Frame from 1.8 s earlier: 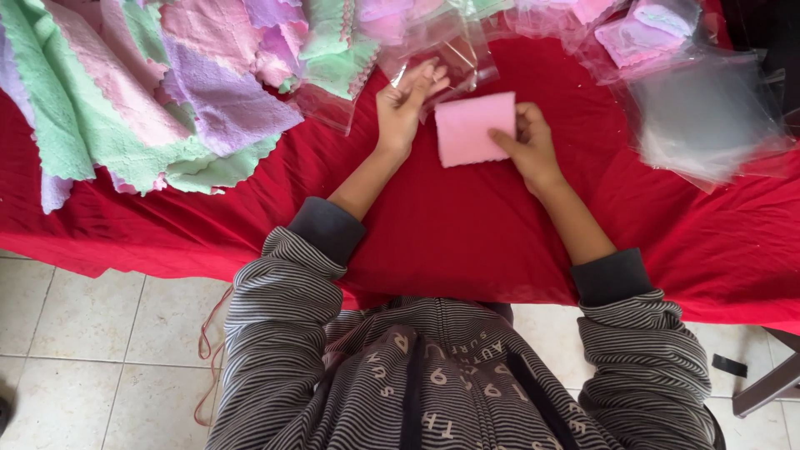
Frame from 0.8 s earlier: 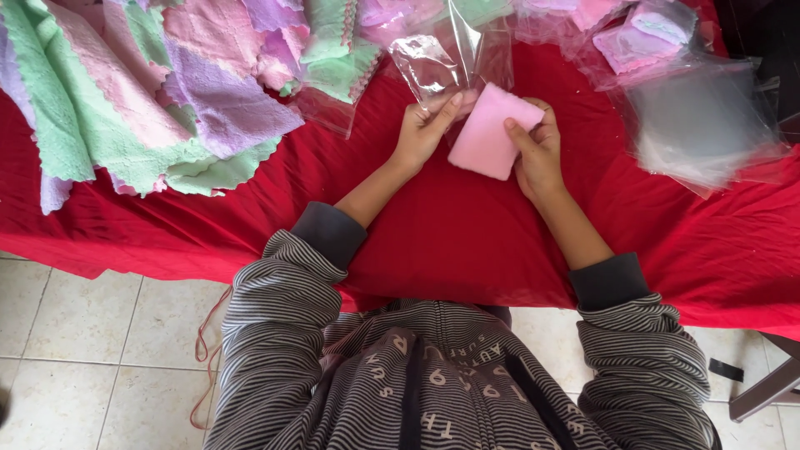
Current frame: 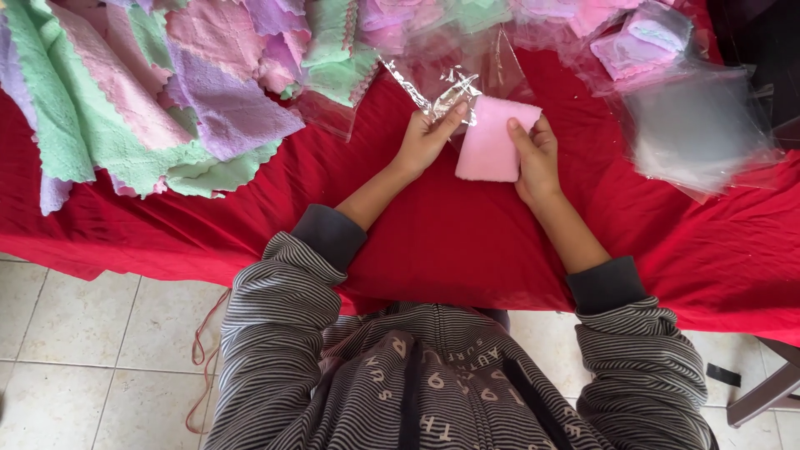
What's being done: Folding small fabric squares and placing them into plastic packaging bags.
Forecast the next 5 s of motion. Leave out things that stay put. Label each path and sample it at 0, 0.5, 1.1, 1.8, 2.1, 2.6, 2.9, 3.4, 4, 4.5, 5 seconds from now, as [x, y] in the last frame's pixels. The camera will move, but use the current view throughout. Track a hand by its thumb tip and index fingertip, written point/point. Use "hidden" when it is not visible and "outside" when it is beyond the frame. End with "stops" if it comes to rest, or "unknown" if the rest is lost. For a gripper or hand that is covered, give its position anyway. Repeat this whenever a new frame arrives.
folded pink cloth: [495, 139] [487, 146] [489, 154] [477, 105] [473, 98] [479, 107] [479, 89] [449, 66] [502, 84] [681, 23] [675, 32]
clear plastic bag: [455, 72] [471, 68] [485, 80] [453, 74] [464, 76] [478, 86] [473, 87] [449, 77] [499, 96] [678, 32] [670, 41]
left hand: [463, 108]/[471, 93] [482, 131]/[486, 97] [489, 148]/[496, 113] [463, 108]/[467, 102] [480, 130]/[484, 123] [485, 149]/[484, 148] [484, 149]/[484, 150] [467, 117]/[476, 116] [471, 134]/[480, 136] [460, 155]/[465, 126] [453, 135]/[457, 118]
right hand: [511, 121]/[517, 111] [517, 118]/[504, 116] [508, 120]/[506, 121] [500, 130]/[503, 120] [502, 125]/[499, 124] [501, 129]/[492, 136] [508, 129]/[501, 130] [534, 121]/[499, 105] [514, 121]/[523, 107] [688, 55]/[704, 58] [532, 122]/[539, 103]

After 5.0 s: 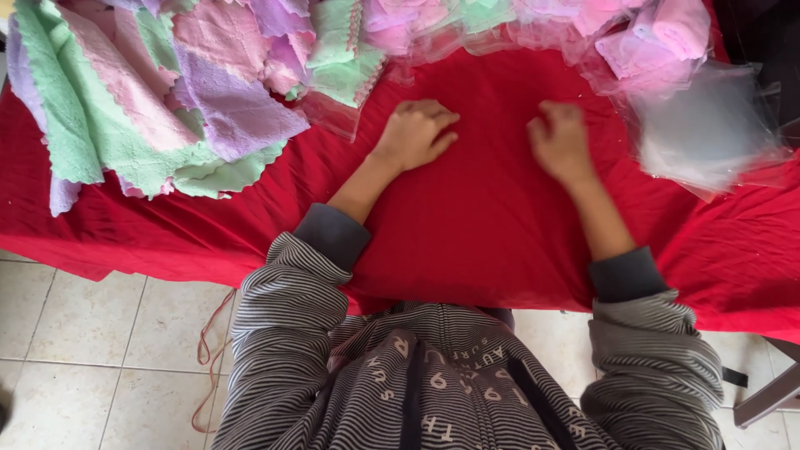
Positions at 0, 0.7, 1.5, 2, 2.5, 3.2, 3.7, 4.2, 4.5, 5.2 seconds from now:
two-sided lilac and pink cloth: [289, 53] [284, 51] [338, 61] [436, 125] [471, 132] [476, 141] stops
left hand: [455, 135]/[458, 118] [317, 48]/[279, 20] [393, 80]/[405, 55] [493, 197]/[516, 197] [444, 126]/[453, 112] [412, 113]/[405, 61] [400, 110]/[392, 55] [401, 136]/[393, 110] [401, 146]/[399, 129] [466, 160]/[470, 123]
right hand: [534, 121]/[541, 103] [505, 148]/[520, 122] [502, 148]/[508, 119] [478, 188]/[480, 168] [508, 142]/[517, 131] [555, 118]/[571, 98] [581, 100]/[586, 86] [549, 146]/[554, 118] [555, 143]/[557, 126] [498, 137]/[504, 110]

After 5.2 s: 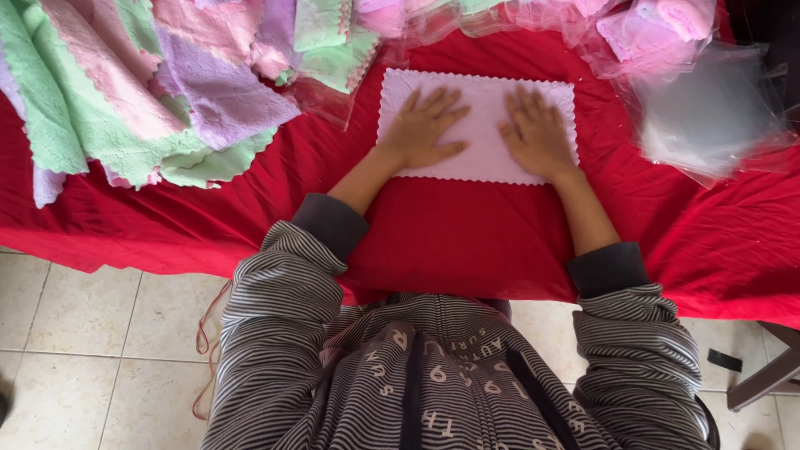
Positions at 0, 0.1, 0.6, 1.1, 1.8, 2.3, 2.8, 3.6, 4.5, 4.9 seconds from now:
two-sided lilac and pink cloth: [476, 127] [479, 126] [480, 128] [475, 131] [478, 128] [474, 127] [478, 126] [477, 127] [483, 126] [498, 143]
left hand: [467, 147]/[471, 108] [465, 136]/[464, 96] [463, 135]/[461, 93] [472, 138]/[476, 108] [434, 103]/[427, 69] [467, 144]/[470, 110] [426, 92]/[419, 61] [439, 102]/[436, 70] [387, 136]/[399, 133] [394, 104]/[401, 99]
right hand: [500, 123]/[506, 95] [517, 112]/[528, 82] [552, 154]/[582, 97] [510, 111]/[508, 95] [547, 107]/[565, 83] [472, 141]/[471, 109] [539, 104]/[551, 79] [529, 114]/[530, 85] [592, 141]/[552, 117] [611, 128]/[608, 125]

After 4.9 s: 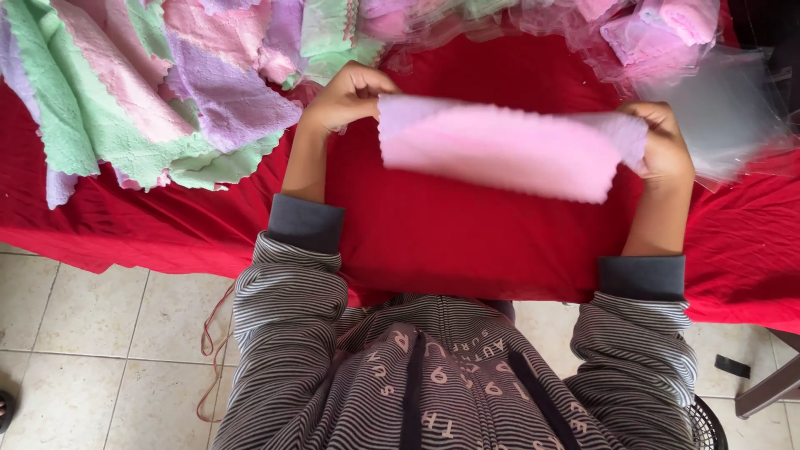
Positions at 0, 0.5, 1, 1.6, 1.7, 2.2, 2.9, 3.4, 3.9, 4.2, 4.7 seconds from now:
two-sided lilac and pink cloth: [502, 146] [484, 140] [485, 130] stops
left hand: [400, 107]/[407, 102] [399, 123]/[415, 89] [400, 77]/[396, 71] [398, 139]/[403, 109] [397, 139]/[401, 107] [480, 149]/[484, 115] [447, 106]/[436, 72] [474, 146]/[481, 115] [447, 107]/[440, 75] [423, 97]/[407, 67] [414, 130]/[402, 93]
right hand: [616, 131]/[613, 129] [565, 147]/[560, 101] [588, 88]/[581, 110] [565, 156]/[560, 130] [564, 158]/[561, 131] [477, 137]/[478, 102] [540, 109]/[553, 83] [482, 142]/[472, 116] [527, 114]/[540, 86] [550, 114]/[575, 88] [531, 105]/[530, 92]

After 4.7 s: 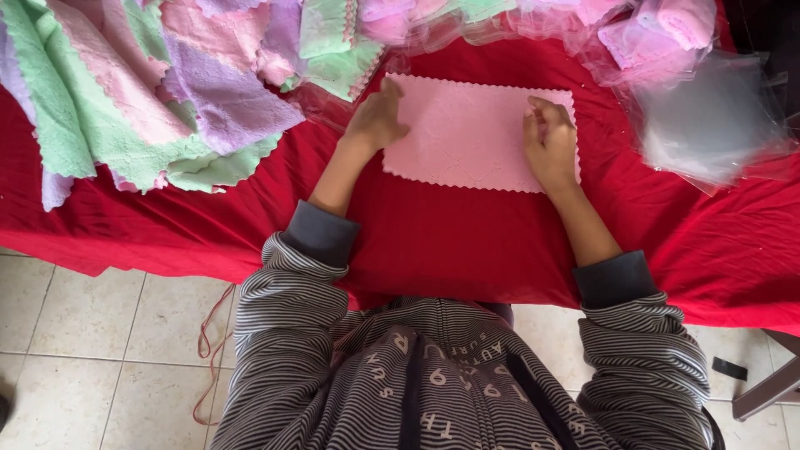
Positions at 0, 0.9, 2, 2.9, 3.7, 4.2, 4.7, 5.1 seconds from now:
two-sided lilac and pink cloth: [479, 134] [508, 136] [507, 135] [508, 136] [485, 134] [478, 133] stops
left hand: [413, 135]/[401, 98] [485, 150]/[471, 87] [450, 188]/[454, 76] [460, 153]/[464, 97] [479, 121]/[474, 114] [464, 133]/[471, 117] [464, 165]/[474, 127] [468, 190]/[476, 121]
right hand: [529, 111]/[529, 98] [498, 120]/[486, 114] [448, 169]/[437, 137] [554, 127]/[587, 101] [496, 133]/[514, 84] [496, 125]/[488, 105] [481, 155]/[491, 105] [494, 205]/[489, 113]

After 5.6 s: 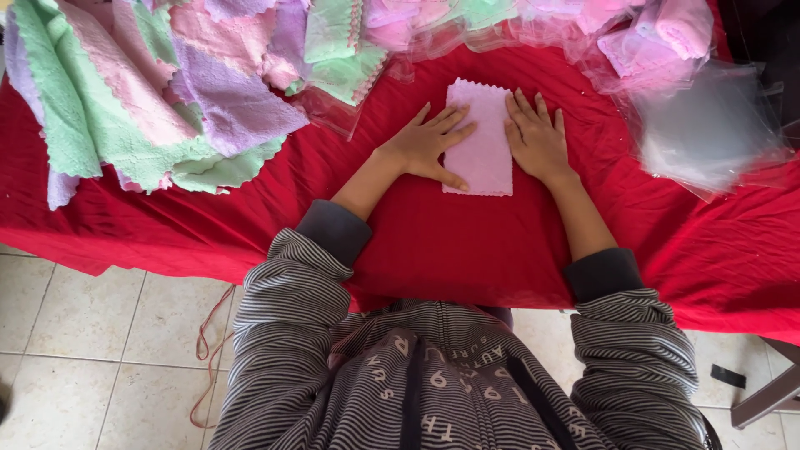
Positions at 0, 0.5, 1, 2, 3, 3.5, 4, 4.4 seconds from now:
right hand: [506, 122]/[506, 96] [500, 124]/[496, 100] [503, 171]/[495, 120] [501, 125]/[506, 126] [484, 157]/[483, 110] [500, 125]/[506, 102] [473, 150]/[468, 115] [482, 144]/[481, 112]

